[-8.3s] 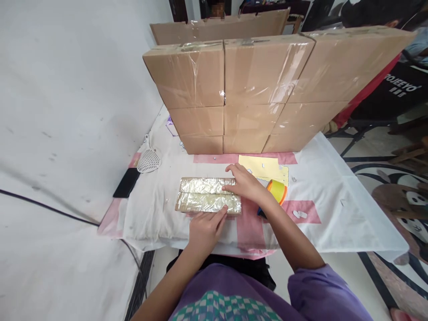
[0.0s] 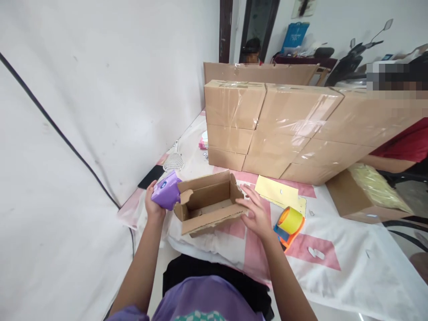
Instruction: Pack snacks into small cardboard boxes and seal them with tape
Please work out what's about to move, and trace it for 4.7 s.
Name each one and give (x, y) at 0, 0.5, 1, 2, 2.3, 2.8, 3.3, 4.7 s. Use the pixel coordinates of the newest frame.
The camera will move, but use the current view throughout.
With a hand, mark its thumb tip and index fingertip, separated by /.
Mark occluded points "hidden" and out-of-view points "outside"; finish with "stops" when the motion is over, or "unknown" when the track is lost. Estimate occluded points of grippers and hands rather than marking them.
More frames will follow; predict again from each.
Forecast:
small cardboard box with taped flaps: (209, 202) (206, 214) (206, 222) (207, 214) (207, 213) (207, 213) (202, 210) (198, 205)
purple snack packet: (167, 191) (206, 203) (208, 208) (209, 212) (208, 212) (205, 214) (202, 205) (201, 207)
left hand: (152, 187)/(154, 183) (184, 182)/(189, 183) (202, 213)/(205, 195) (208, 202)/(200, 201) (202, 223)/(207, 199) (194, 216)/(202, 218) (190, 220)/(208, 230) (167, 241)/(177, 217)
right hand: (242, 211)/(236, 200) (239, 226)/(231, 219) (243, 230)/(234, 222) (241, 230)/(232, 221) (240, 229)/(230, 221) (241, 235)/(229, 224) (235, 233)/(223, 225) (235, 216)/(225, 197)

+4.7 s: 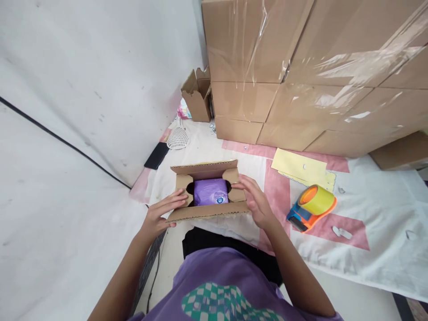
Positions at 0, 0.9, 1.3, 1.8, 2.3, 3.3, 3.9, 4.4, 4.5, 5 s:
orange and blue tape dispenser with yellow tape: (312, 208) (312, 208) (312, 208) (312, 208) (308, 210) (266, 211) (284, 198) (281, 211) (276, 224) (307, 211)
small cardboard box with taped flaps: (207, 191) (214, 181) (217, 181) (215, 181) (221, 173) stops
left hand: (177, 227)/(185, 202) (183, 190)/(176, 171) (209, 192)/(214, 176) (213, 195)/(215, 174) (217, 185)/(223, 169) (264, 228)/(265, 230) (269, 235)/(269, 243) (257, 238)/(257, 247) (254, 239)/(255, 246) (209, 196)/(211, 196)
right hand: (254, 204)/(240, 179) (237, 182)/(248, 158) (240, 186)/(237, 175) (243, 187)/(239, 175) (333, 200)/(331, 198) (282, 210)/(264, 212) (315, 198)/(295, 206) (311, 203)/(295, 214) (310, 212)/(292, 226) (335, 207)/(315, 217)

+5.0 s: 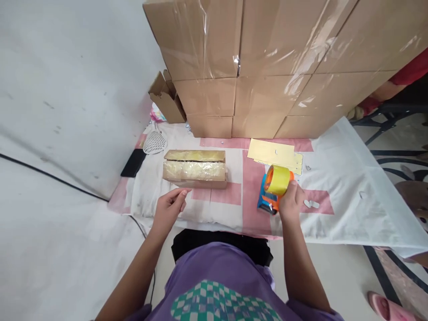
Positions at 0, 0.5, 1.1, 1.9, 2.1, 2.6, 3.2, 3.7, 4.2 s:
small cardboard box with taped flaps: (195, 169) (195, 169) (195, 171) (195, 171) (194, 171) (193, 170) (196, 168) (213, 165) (213, 165)
small white label: (308, 203) (308, 203) (308, 203) (308, 203) (308, 203) (308, 203) (322, 197) (243, 190) hidden
small white label: (314, 204) (314, 204) (314, 204) (314, 204) (314, 204) (314, 204) (327, 201) (249, 190) (251, 198)
left hand: (184, 191)/(189, 192) (176, 185)/(182, 185) (162, 169)/(160, 162) (168, 169)/(164, 171) (166, 170)/(163, 182) (171, 167)/(166, 176) (176, 165)/(170, 173) (241, 190)/(239, 189) (264, 146)/(262, 148)
right hand: (294, 180)/(283, 193) (251, 174)/(250, 172) (169, 152)/(171, 157) (180, 154)/(188, 147) (234, 141)/(236, 143) (321, 196)/(316, 195) (325, 202)/(324, 203) (252, 191)/(252, 192) (250, 200)/(250, 202)

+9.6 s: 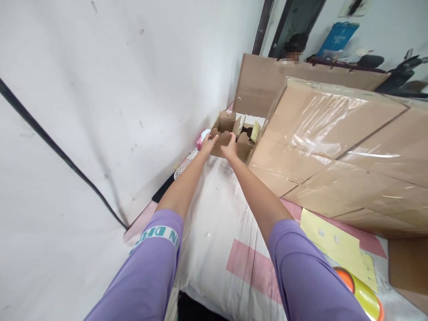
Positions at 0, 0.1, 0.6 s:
small open cardboard box: (224, 134) (226, 135) (236, 184)
left hand: (221, 135)/(217, 131) (221, 138)/(218, 134) (234, 216)/(241, 208)
right hand: (221, 147)/(227, 136) (224, 146)/(226, 141) (262, 206)/(264, 199)

